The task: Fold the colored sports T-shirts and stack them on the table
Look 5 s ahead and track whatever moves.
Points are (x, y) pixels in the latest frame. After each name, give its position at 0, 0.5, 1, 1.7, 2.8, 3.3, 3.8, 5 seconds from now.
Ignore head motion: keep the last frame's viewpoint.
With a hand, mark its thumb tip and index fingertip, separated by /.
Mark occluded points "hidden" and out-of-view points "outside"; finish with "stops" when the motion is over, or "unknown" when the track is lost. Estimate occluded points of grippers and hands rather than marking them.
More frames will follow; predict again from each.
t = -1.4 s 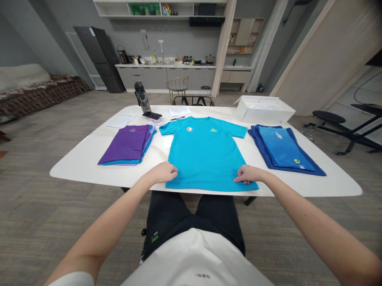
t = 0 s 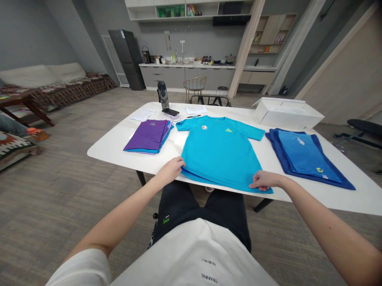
left hand: (179, 168)/(186, 168) (195, 163)/(197, 156) (203, 148)/(203, 141) (193, 122)/(186, 120) (211, 119)/(207, 115) (205, 123)/(202, 120) (211, 134)/(209, 129) (218, 137)/(217, 131)
right hand: (247, 188)/(258, 187) (240, 160)/(243, 159) (233, 150)/(236, 146) (241, 126)/(247, 125) (220, 120)/(222, 118) (231, 125)/(236, 124) (224, 133)/(227, 129) (228, 139)/(230, 133)

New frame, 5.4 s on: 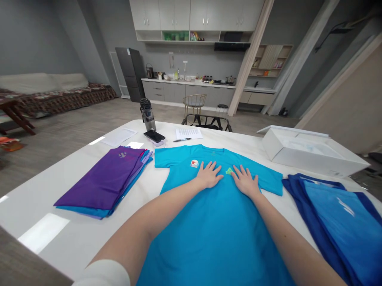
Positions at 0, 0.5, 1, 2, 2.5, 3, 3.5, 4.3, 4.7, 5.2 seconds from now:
turquoise sports T-shirt: (215, 208) (216, 207) (216, 206) (202, 207) (200, 204) (197, 209) (194, 212) (194, 206) (194, 206) (192, 208)
left hand: (224, 177)/(221, 167) (230, 154)/(231, 151) (228, 150)/(228, 151) (205, 166)/(200, 162) (197, 148)/(195, 149) (195, 156)/(196, 151) (211, 204)/(218, 200) outside outside outside
right hand: (231, 173)/(233, 166) (265, 168)/(263, 167) (274, 169)/(275, 171) (224, 154)/(220, 150) (226, 146)/(226, 148) (221, 157)/(223, 153) (222, 214)/(221, 208) outside outside outside

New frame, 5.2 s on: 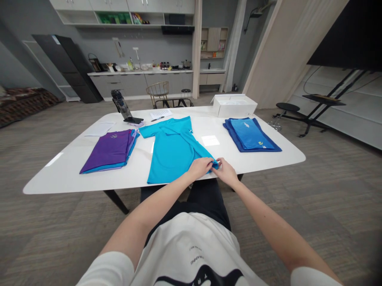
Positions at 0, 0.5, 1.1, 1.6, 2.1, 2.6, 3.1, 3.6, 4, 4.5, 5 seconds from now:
left hand: (212, 164)/(214, 163) (190, 174)/(190, 174) (185, 177)/(186, 177) (181, 161)/(183, 161) (167, 132)/(168, 131) (168, 123)/(165, 123) (162, 123)/(161, 123) (151, 124)/(151, 125) (150, 125)/(149, 124) (158, 111)/(155, 115) (171, 120)/(174, 119)
right hand: (214, 168)/(216, 162) (211, 173)/(206, 172) (209, 177)/(202, 176) (200, 161)/(198, 162) (192, 130)/(192, 131) (187, 119)/(187, 117) (186, 117)/(186, 115) (165, 120)/(164, 120) (165, 119)/(165, 120) (168, 117)/(168, 117) (177, 120)/(182, 126)

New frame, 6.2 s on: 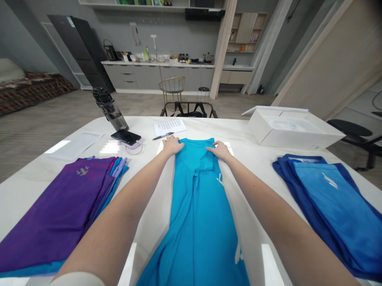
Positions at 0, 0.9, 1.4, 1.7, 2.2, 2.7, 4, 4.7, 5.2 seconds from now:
turquoise sports T-shirt: (198, 203) (198, 222) (198, 240) (199, 245) (202, 267) (206, 282) outside (210, 261) (203, 211)
left hand: (183, 144)/(180, 142) (190, 168)/(192, 164) (188, 224)/(181, 217) (177, 252)/(172, 236) outside outside outside (182, 269)/(182, 250) (189, 219)/(187, 211)
right hand: (207, 149)/(212, 146) (197, 169)/(195, 167) (194, 207)/(184, 200) (190, 225)/(184, 220) (189, 257)/(182, 249) outside outside (257, 274)/(250, 264) (227, 218)/(231, 218)

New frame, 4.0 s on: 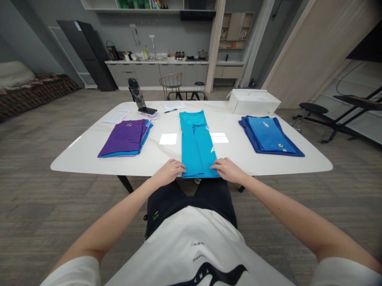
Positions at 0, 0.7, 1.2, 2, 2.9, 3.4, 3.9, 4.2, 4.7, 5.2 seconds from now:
turquoise sports T-shirt: (197, 145) (197, 133) (196, 130) (196, 118) (193, 122) stops
left hand: (179, 173)/(187, 174) (187, 138)/(187, 139) (190, 133)/(189, 133) (189, 106)/(190, 107) (193, 115)/(193, 113) (193, 119)/(193, 116) (193, 123)/(193, 120) (195, 128)/(193, 123) (195, 133)/(193, 127) (182, 134)/(185, 134)
right hand: (216, 170)/(210, 170) (215, 141)/(214, 142) (207, 132)/(210, 136) (203, 105)/(204, 108) (194, 115)/(194, 113) (194, 119)/(193, 117) (197, 123)/(196, 120) (197, 127)/(198, 122) (197, 131)/(198, 127) (208, 130)/(211, 133)

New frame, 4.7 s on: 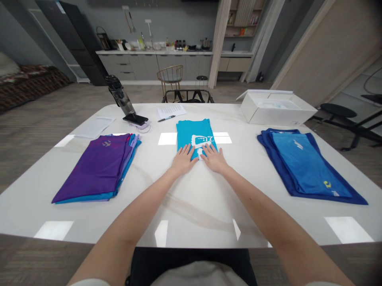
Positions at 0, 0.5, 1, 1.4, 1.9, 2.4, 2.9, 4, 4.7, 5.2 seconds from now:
turquoise sports T-shirt: (196, 139) (197, 140) (199, 164) (198, 162) (199, 164) (200, 143) (331, 125) (333, 164) (313, 162) (313, 162)
left hand: (198, 158)/(195, 147) (180, 160)/(185, 158) (180, 185)/(184, 186) (187, 143)/(186, 136) (188, 143)/(184, 138) (192, 118)/(190, 115) (302, 84)/(297, 82) (300, 131)/(294, 130) (307, 161)/(302, 149) (289, 178)/(289, 171)
right hand: (201, 155)/(203, 146) (217, 154)/(220, 155) (222, 190)/(229, 192) (213, 144)/(218, 143) (208, 142)/(213, 140) (217, 121)/(218, 122) outside/(367, 93) (346, 129)/(339, 132) (305, 150)/(303, 144) (313, 171)/(308, 166)

